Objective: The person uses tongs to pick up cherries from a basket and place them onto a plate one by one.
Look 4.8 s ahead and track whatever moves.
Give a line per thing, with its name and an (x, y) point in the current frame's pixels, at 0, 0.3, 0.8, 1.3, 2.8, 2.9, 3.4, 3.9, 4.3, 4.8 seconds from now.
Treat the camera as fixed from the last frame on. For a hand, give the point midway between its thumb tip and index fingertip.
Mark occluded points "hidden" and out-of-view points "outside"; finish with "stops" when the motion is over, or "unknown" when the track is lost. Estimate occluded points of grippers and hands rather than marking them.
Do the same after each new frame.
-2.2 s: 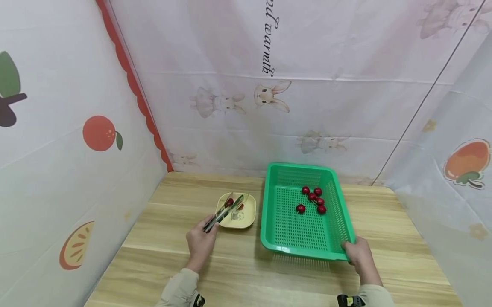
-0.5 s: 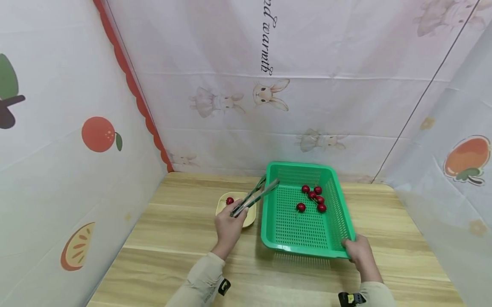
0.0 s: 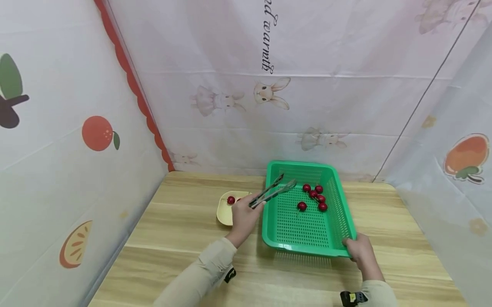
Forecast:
green and metal tongs: (271, 192) (281, 195) (294, 203) (295, 203) (298, 202) (297, 202) (294, 196) (288, 194) (281, 192) (267, 193)
red cherry: (302, 206) (302, 206) (302, 206) (302, 207) hidden hidden hidden (293, 195) (290, 191) (283, 185)
left hand: (259, 197) (270, 198) (283, 201) (284, 196) (285, 197) (285, 197) (280, 190) (277, 194) (273, 191) (257, 195)

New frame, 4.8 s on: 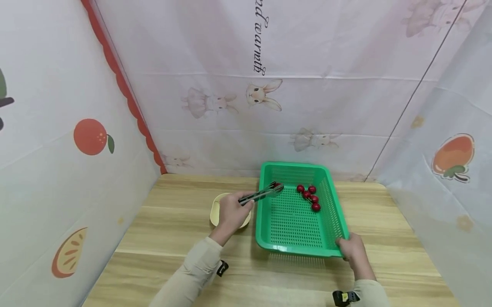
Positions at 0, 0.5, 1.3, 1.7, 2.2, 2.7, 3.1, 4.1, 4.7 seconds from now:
green and metal tongs: (261, 194) (250, 199) (232, 210) (227, 214) (228, 211) (237, 199) (248, 193) (273, 180) (285, 175)
red cherry: (276, 186) (268, 184) (245, 193) (238, 202) (239, 208) stops
left hand: (250, 197) (238, 204) (220, 219) (215, 223) (216, 220) (225, 209) (236, 202) (262, 183) (277, 177)

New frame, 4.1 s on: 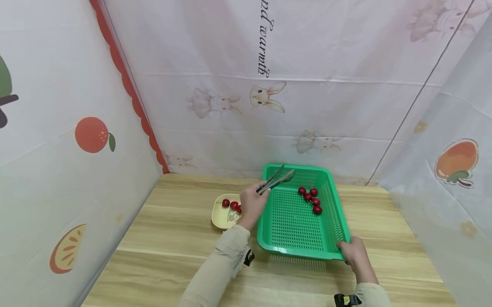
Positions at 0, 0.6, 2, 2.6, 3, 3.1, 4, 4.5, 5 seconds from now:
green and metal tongs: (275, 181) (287, 177) (298, 193) (300, 193) (299, 193) (299, 192) (297, 192) (289, 194) (274, 201)
red cherry: (302, 191) (302, 191) (302, 191) (300, 190) (299, 188) (299, 188) (301, 189) (295, 189) (285, 191)
left hand: (265, 184) (279, 178) (288, 191) (292, 196) (289, 194) (288, 194) (283, 194) (278, 195) (263, 205)

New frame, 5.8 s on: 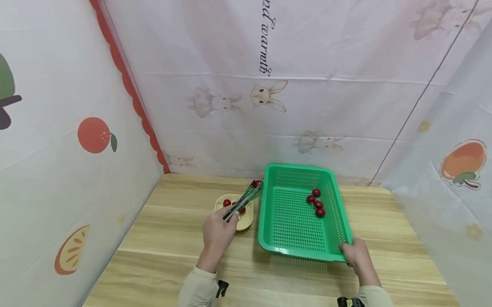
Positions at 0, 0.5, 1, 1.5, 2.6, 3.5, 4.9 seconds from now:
green and metal tongs: (243, 202) (232, 210) (235, 212) (239, 206) (268, 184) (292, 180) (306, 191)
red cherry: (257, 184) (242, 197) hidden hidden hidden (235, 213) (235, 213)
left hand: (233, 210) (222, 218) (223, 220) (225, 213) (255, 189) (281, 179) (299, 194)

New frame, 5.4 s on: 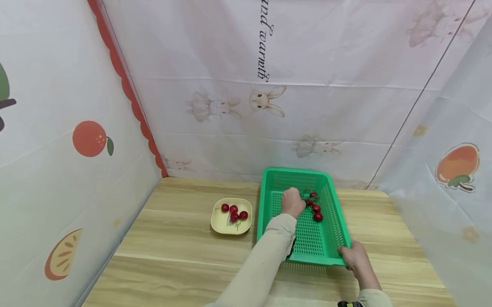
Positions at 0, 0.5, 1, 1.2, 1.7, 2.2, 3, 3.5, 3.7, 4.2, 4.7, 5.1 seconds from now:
green and metal tongs: (307, 197) (304, 194) (308, 195) (308, 193) (306, 190) (303, 190) (294, 193) (283, 196) (276, 197) (260, 200) (245, 207) (234, 211)
red cherry: (313, 195) (309, 192) (311, 194) (311, 193) (309, 190) (307, 189) (301, 191) (293, 192) (286, 192) (273, 191) (259, 194) (247, 198)
left hand: (294, 198) (295, 196) (300, 195) (297, 192) (293, 190) (289, 189) (284, 192) (273, 195) (266, 197) (250, 204) (234, 210) (222, 216)

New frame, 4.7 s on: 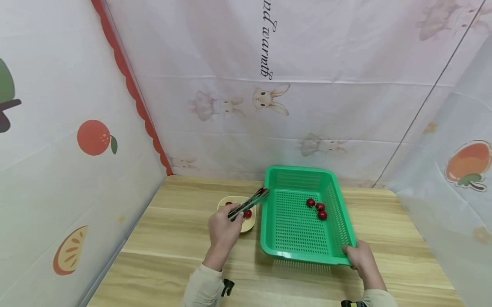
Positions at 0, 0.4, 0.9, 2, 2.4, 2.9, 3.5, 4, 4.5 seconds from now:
green and metal tongs: (248, 205) (238, 209) (235, 213) (241, 204) (248, 201) (272, 196) (288, 195) (298, 197) (303, 200)
red cherry: (263, 192) (250, 196) hidden hidden hidden hidden (244, 210) stops
left hand: (238, 208) (226, 214) (223, 220) (229, 211) (238, 210) (259, 202) (276, 194) (287, 194) (294, 197)

